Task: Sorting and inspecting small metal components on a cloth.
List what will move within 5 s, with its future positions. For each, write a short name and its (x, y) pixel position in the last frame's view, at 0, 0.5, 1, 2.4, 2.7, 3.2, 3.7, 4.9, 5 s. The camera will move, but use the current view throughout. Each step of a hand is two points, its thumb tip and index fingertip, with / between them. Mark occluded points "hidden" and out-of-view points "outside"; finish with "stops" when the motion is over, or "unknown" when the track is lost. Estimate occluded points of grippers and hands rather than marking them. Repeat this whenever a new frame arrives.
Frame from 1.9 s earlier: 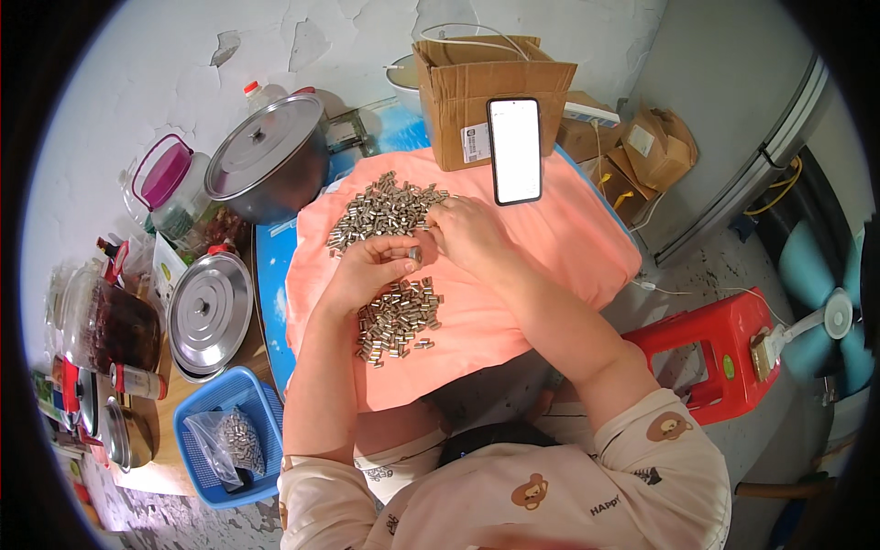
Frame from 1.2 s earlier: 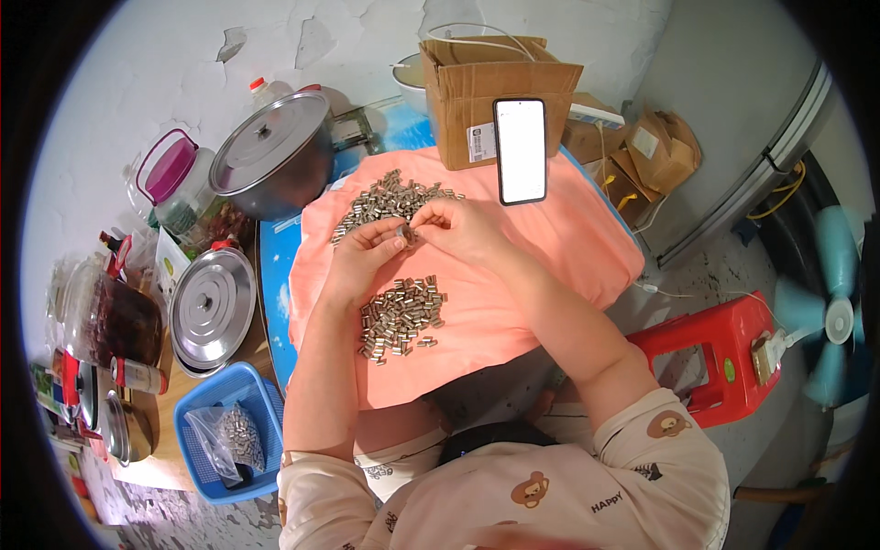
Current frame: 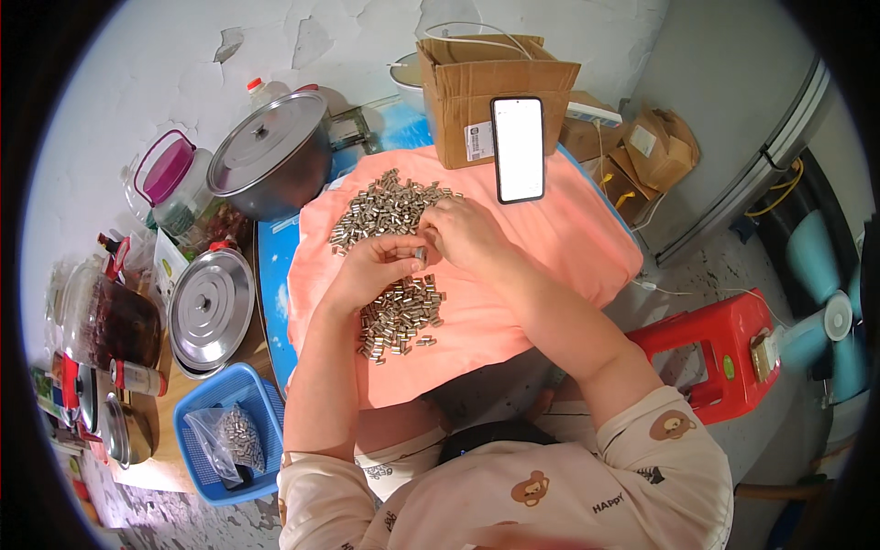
small grey metal cylinder: (419, 254) (410, 242) (402, 235) (414, 244) (400, 230) (400, 229) (402, 233) stops
left hand: (419, 263)/(427, 245) (408, 251)/(414, 232) (401, 242)/(405, 223) (412, 253)/(417, 234) (399, 238)/(403, 221) (400, 238)/(403, 221) (402, 239)/(408, 223) (406, 242)/(412, 226) (400, 238)/(407, 223)
right hand: (433, 233)/(429, 227) (436, 228)/(430, 223) (416, 236)/(416, 234) (436, 224)/(437, 220) (416, 230)/(413, 226) (415, 233)/(415, 231) (417, 231)/(416, 232) (432, 229)/(436, 226) (433, 229)/(436, 226)

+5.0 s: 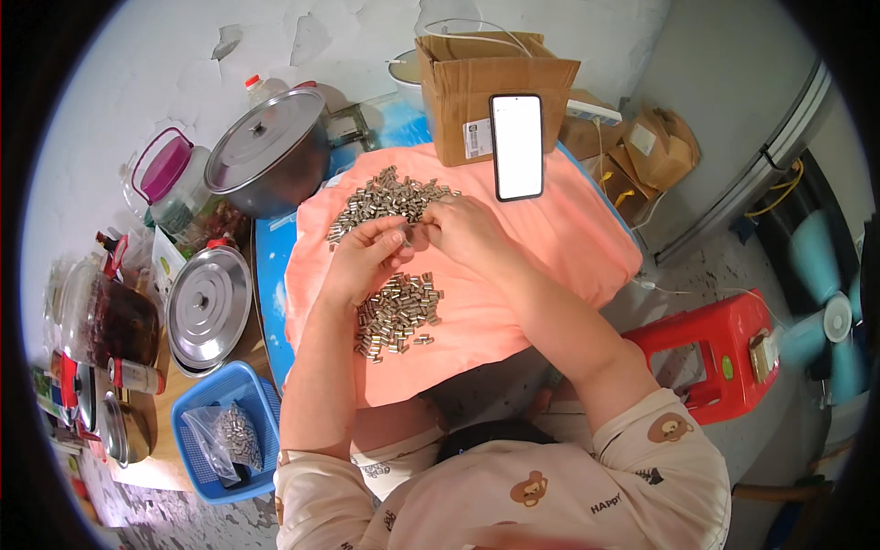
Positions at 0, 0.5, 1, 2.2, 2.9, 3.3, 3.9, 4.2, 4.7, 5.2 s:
small grey metal cylinder: (406, 230) (394, 228) (397, 233) (414, 249) (406, 231) (387, 219) (411, 230) (414, 228) (424, 238) (421, 236)
left hand: (397, 236)/(404, 221) (393, 235)/(397, 217) (400, 239)/(405, 219) (412, 258)/(420, 238) (404, 240)/(407, 223) (388, 226)/(391, 212) (411, 237)/(415, 222) (411, 234)/(419, 221) (421, 247)/(427, 231) (420, 246)/(427, 229)
right hand: (430, 228)/(433, 224) (413, 230)/(413, 227) (414, 233)/(414, 228) (424, 237)/(417, 228) (417, 237)/(418, 229) (428, 228)/(429, 225) (425, 234)/(426, 228) (425, 234)/(428, 229) (486, 253)/(482, 247) (521, 253)/(517, 247)

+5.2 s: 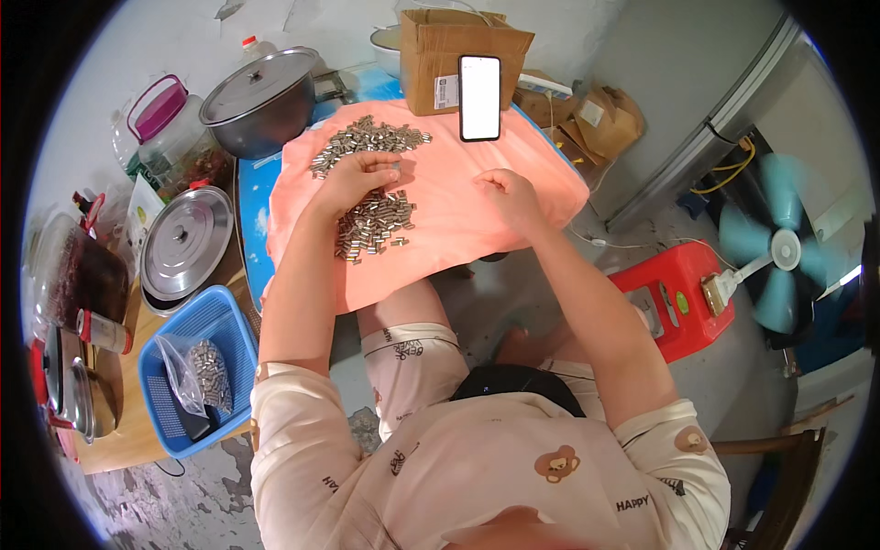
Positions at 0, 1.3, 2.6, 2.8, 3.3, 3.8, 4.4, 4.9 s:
small grey metal cylinder: (396, 166) (383, 177) (385, 183) (386, 183) (386, 182) (379, 173) (374, 165) (378, 166)
left hand: (396, 173)/(401, 162) (384, 183)/(387, 168) (382, 190)/(388, 175) (382, 189)/(388, 175) (381, 189)/(387, 174) (379, 181)/(385, 166) (373, 171)/(377, 157) (376, 171)/(381, 156)
right hand: (483, 185)/(479, 182) (405, 130)/(400, 129) (386, 188)/(380, 168) (386, 190)/(379, 170) (386, 187)/(378, 171) (395, 167)/(394, 160) (389, 166)/(388, 163) (389, 163)/(391, 163)

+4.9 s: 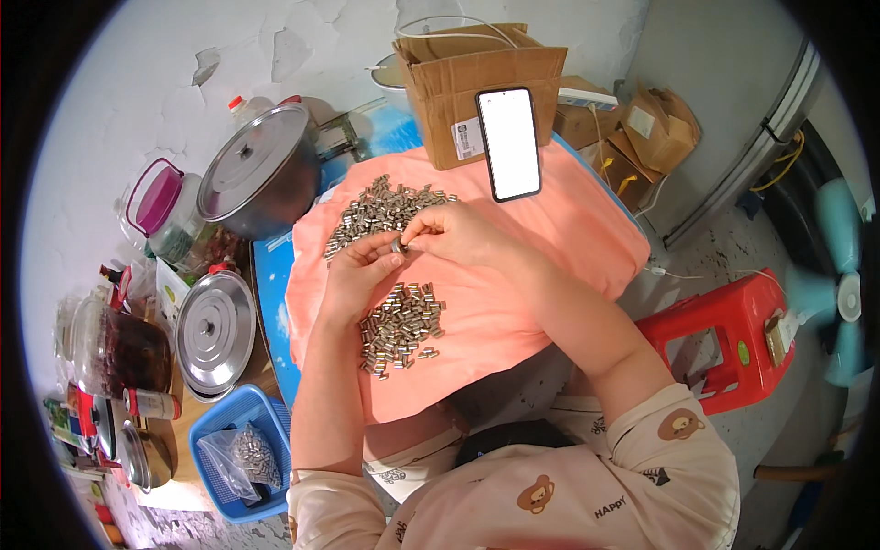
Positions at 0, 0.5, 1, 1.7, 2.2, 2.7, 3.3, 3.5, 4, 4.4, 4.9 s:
small grey metal cylinder: (397, 247) (414, 261) (408, 253) (394, 242) (419, 257) (411, 253) (397, 238) (401, 243) (398, 244) (396, 245) (414, 254)
left hand: (396, 255)/(400, 233) (414, 274)/(417, 249) (408, 264)/(412, 241) (396, 250)/(398, 230) (413, 269)/(417, 244) (414, 265)/(415, 240) (400, 250)/(400, 230) (400, 252)/(401, 230) (399, 252)/(400, 231) (401, 252)/(401, 232) (413, 263)/(417, 241)
right hand: (410, 243)/(412, 241) (421, 238)/(417, 231) (423, 237)/(420, 231) (412, 240)/(408, 233) (425, 225)/(427, 221) (430, 231)/(428, 228) (418, 232)/(419, 229) (413, 238)/(412, 235) (413, 241)/(412, 236) (411, 241)/(410, 237) (423, 227)/(424, 221)

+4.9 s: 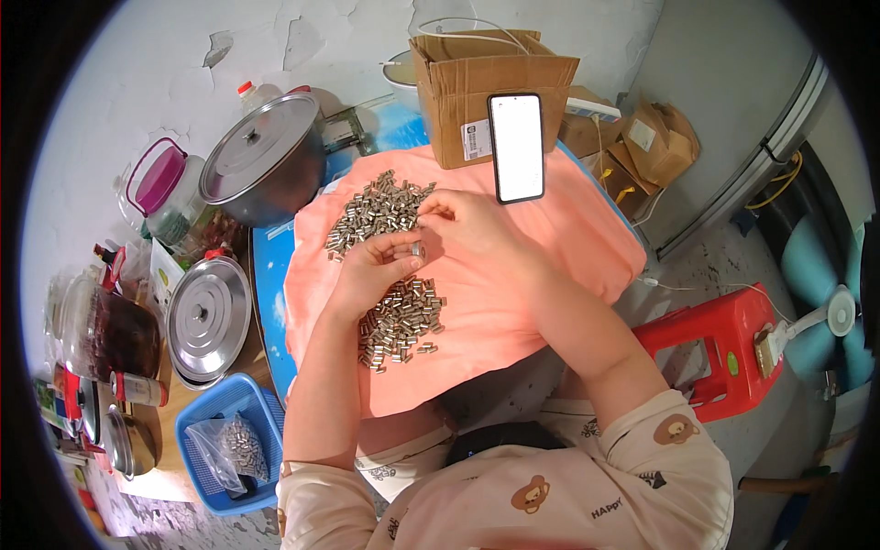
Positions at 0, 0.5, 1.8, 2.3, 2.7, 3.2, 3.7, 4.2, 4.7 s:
small grey metal cylinder: (417, 249) (409, 239) (399, 235) (408, 243) (405, 236) (395, 226) (394, 224) (398, 232) (397, 233)
left hand: (415, 258)/(420, 236) (408, 248)/(411, 227) (399, 243)/(403, 222) (408, 251)/(412, 229) (405, 247)/(408, 228) (391, 233)/(393, 217) (390, 232)/(391, 215) (397, 239)/(399, 219) (397, 241)/(401, 221)
right hand: (427, 223)/(428, 217) (431, 224)/(430, 220) (415, 231)/(415, 229) (420, 237)/(419, 231) (428, 230)/(424, 222) (423, 227)/(422, 220) (420, 229)/(422, 222) (427, 231)/(425, 225) (413, 235)/(411, 232)

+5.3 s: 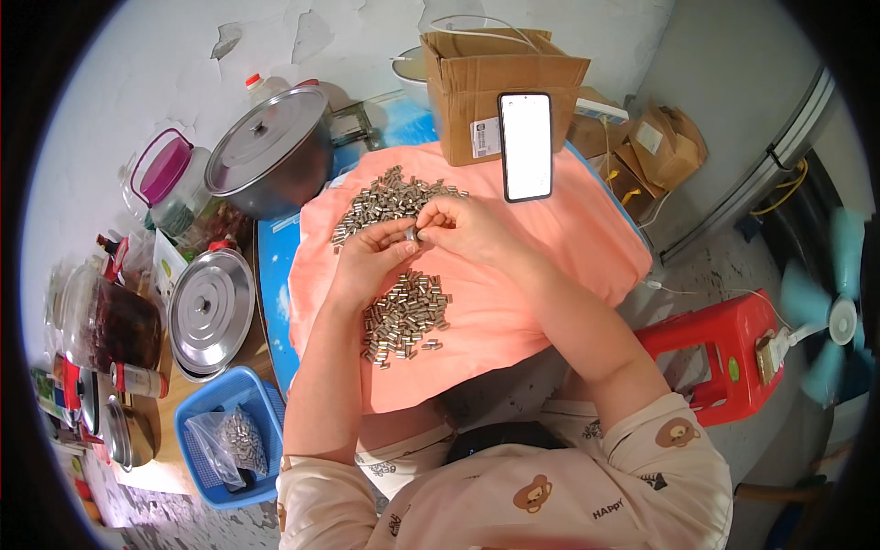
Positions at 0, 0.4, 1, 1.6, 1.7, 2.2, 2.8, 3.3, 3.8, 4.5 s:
small grey metal cylinder: (411, 234) (423, 242) (432, 248) (421, 239) (421, 237) (410, 229) (412, 233) (429, 245) (408, 224) (413, 231)
left hand: (412, 241)/(416, 221) (423, 256)/(428, 231) (430, 263)/(434, 238) (422, 248)/(425, 228) (421, 247)/(424, 226) (408, 237)/(412, 218) (411, 242)/(417, 220) (429, 256)/(433, 233) (408, 235)/(409, 215) (412, 240)/(415, 221)
right hand: (423, 230)/(422, 229) (436, 227)/(436, 220) (444, 219)/(446, 214) (445, 217)/(444, 218) (447, 216)/(445, 218) (427, 229)/(423, 227) (422, 232)/(423, 231) (449, 216)/(447, 211) (434, 221)/(437, 220) (424, 231)/(426, 231)

